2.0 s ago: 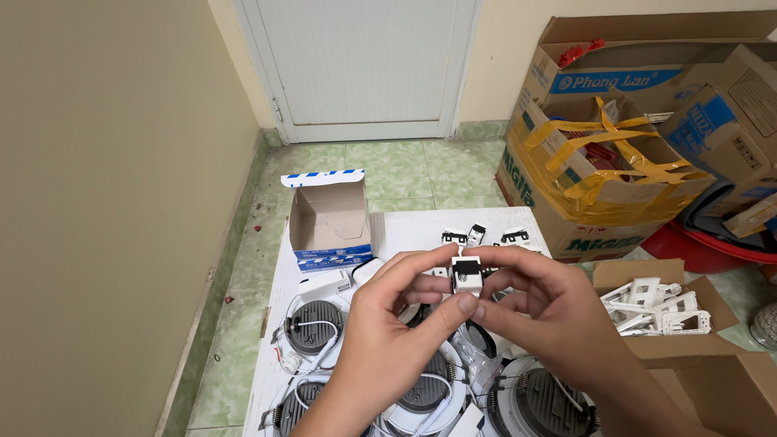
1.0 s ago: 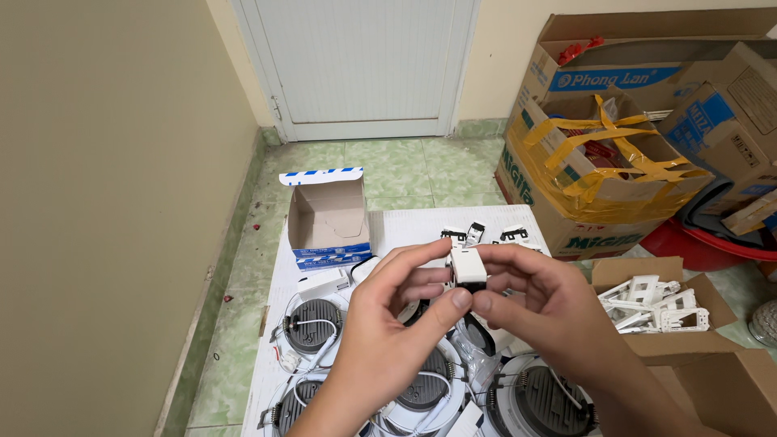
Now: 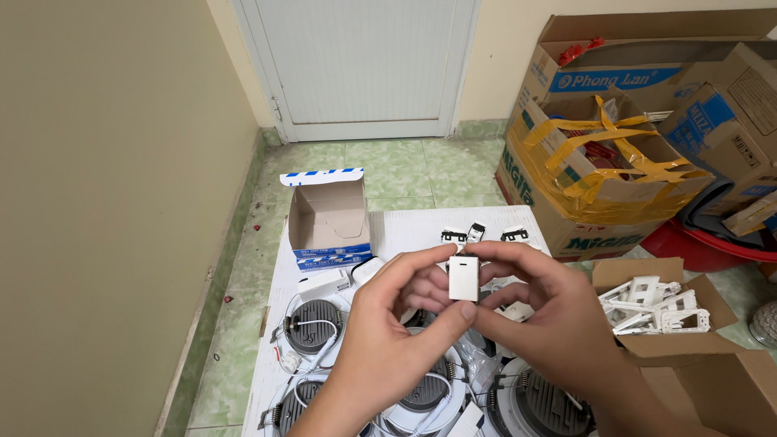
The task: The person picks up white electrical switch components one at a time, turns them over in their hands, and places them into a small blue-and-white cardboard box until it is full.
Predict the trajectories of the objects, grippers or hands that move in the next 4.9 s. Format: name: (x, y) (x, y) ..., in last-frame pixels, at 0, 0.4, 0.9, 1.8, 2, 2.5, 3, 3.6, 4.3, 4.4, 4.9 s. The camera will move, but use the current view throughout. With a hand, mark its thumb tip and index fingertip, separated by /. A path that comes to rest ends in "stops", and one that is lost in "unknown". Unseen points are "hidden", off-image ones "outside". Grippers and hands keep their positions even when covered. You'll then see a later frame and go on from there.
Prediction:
white and black switch module: (464, 278) (460, 278) (466, 280) (469, 278) (470, 279) (463, 278) (463, 278) (467, 279) (471, 280) (468, 281) (453, 299)
left hand: (467, 309)/(458, 251) (461, 300)/(448, 251) (456, 301)/(449, 254) (467, 305)/(449, 258) (465, 305)/(451, 261) (468, 306)/(451, 260) (460, 301)/(449, 262) (456, 301)/(449, 259) (449, 296)/(457, 271) (447, 294)/(459, 274) (440, 280)/(451, 283)
right hand: (467, 313)/(466, 252) (464, 307)/(468, 250) (461, 316)/(470, 254) (466, 307)/(474, 250) (464, 310)/(471, 255) (465, 305)/(465, 255) (463, 306)/(469, 244) (453, 316)/(459, 255) (459, 316)/(466, 254) (459, 316)/(464, 255) (457, 327)/(447, 271)

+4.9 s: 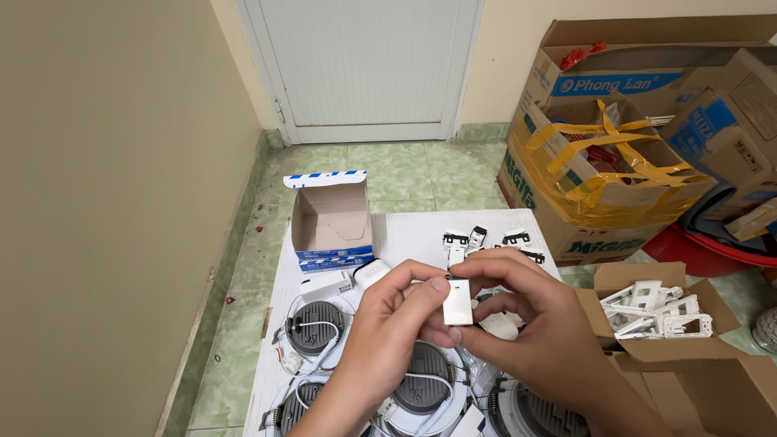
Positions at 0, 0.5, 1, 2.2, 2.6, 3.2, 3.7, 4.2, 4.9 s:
white and black switch module: (458, 301) (462, 287) (454, 299) (321, 223) (310, 217) stops
left hand: (444, 282)/(455, 285) (459, 309)/(453, 283) (441, 281)/(449, 290) (291, 256)/(279, 240) (314, 266)/(299, 230) (313, 269)/(308, 234) (278, 259)/(262, 230) (327, 272)/(317, 273) (461, 281)/(456, 254)
right hand: (461, 329)/(451, 273) (457, 321)/(461, 264) (448, 328)/(449, 272) (325, 244)/(323, 212) (322, 235)/(324, 220) (322, 234)/(321, 229) (450, 248)/(451, 236) (458, 275)/(467, 251) (471, 286)/(466, 242)

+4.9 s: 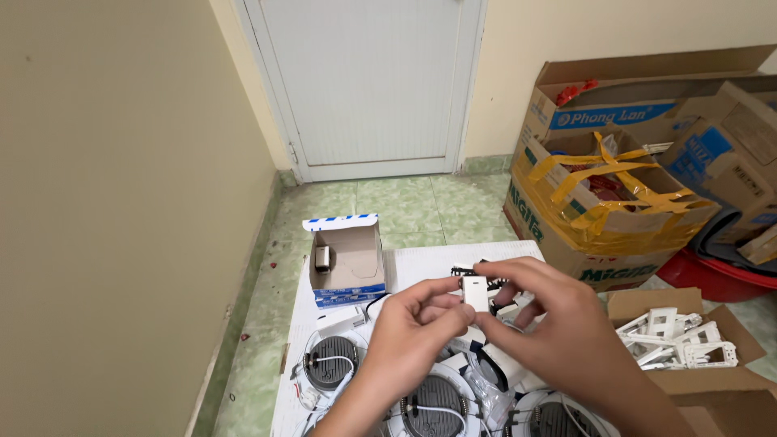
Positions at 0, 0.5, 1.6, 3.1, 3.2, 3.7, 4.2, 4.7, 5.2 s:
white and black switch module: (475, 293) (468, 310) (465, 315) (471, 324) (471, 320) (467, 317) (471, 320) (470, 312) (473, 320)
left hand: (469, 312)/(464, 287) (460, 333)/(456, 300) (462, 338)/(457, 300) (475, 351)/(461, 297) (473, 349)/(459, 294) (468, 340)/(457, 298) (471, 347)/(464, 302) (470, 342)/(453, 292) (473, 348)/(461, 297)
right hand: (479, 317)/(471, 275) (477, 340)/(465, 304) (482, 330)/(466, 303) (482, 342)/(472, 300) (481, 343)/(472, 302) (481, 345)/(470, 297) (484, 340)/(471, 303) (477, 345)/(467, 295) (477, 356)/(468, 293)

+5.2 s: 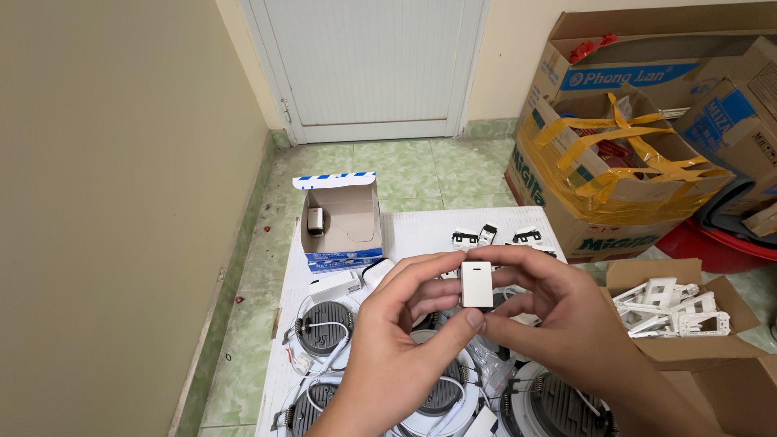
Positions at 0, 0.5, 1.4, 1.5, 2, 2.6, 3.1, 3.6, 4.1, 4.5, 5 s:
white and black switch module: (476, 284) (466, 288) (475, 287) (475, 287) (473, 286) (472, 286) (469, 286) (474, 286) (477, 286) (474, 288) (461, 303)
left hand: (476, 314)/(465, 259) (477, 313)/(455, 263) (464, 305)/(451, 281) (464, 304)/(451, 279) (472, 311)/(452, 272) (468, 311)/(459, 274) (467, 309)/(451, 273) (459, 306)/(453, 274) (457, 300)/(459, 282) (451, 304)/(462, 286) (447, 287)/(456, 296)
right hand: (478, 322)/(471, 256) (476, 318)/(469, 262) (471, 320)/(477, 264) (471, 318)/(477, 262) (472, 314)/(472, 259) (469, 317)/(473, 260) (469, 313)/(467, 255) (461, 323)/(464, 259) (468, 324)/(472, 261) (462, 326)/(464, 261) (457, 333)/(453, 272)

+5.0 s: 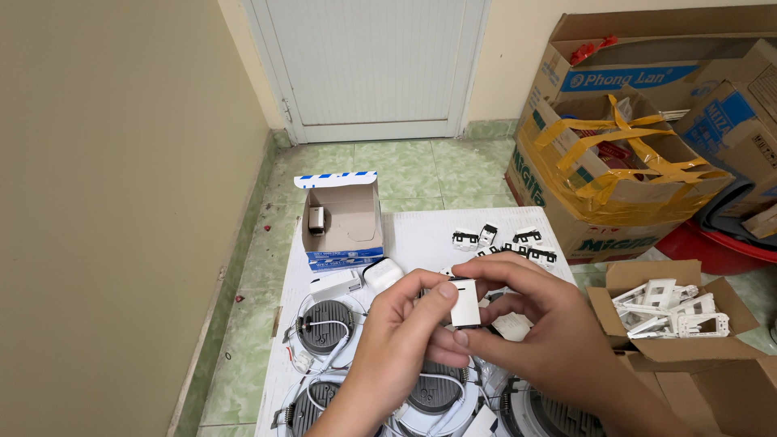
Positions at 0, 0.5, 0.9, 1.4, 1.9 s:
white and black switch module: (465, 303) (468, 294) (467, 302) (467, 295) (444, 297)
left hand: (451, 287)/(459, 296) (463, 315)/(460, 291) (455, 295)/(459, 291) (463, 312)/(460, 293) (445, 315)/(433, 296)

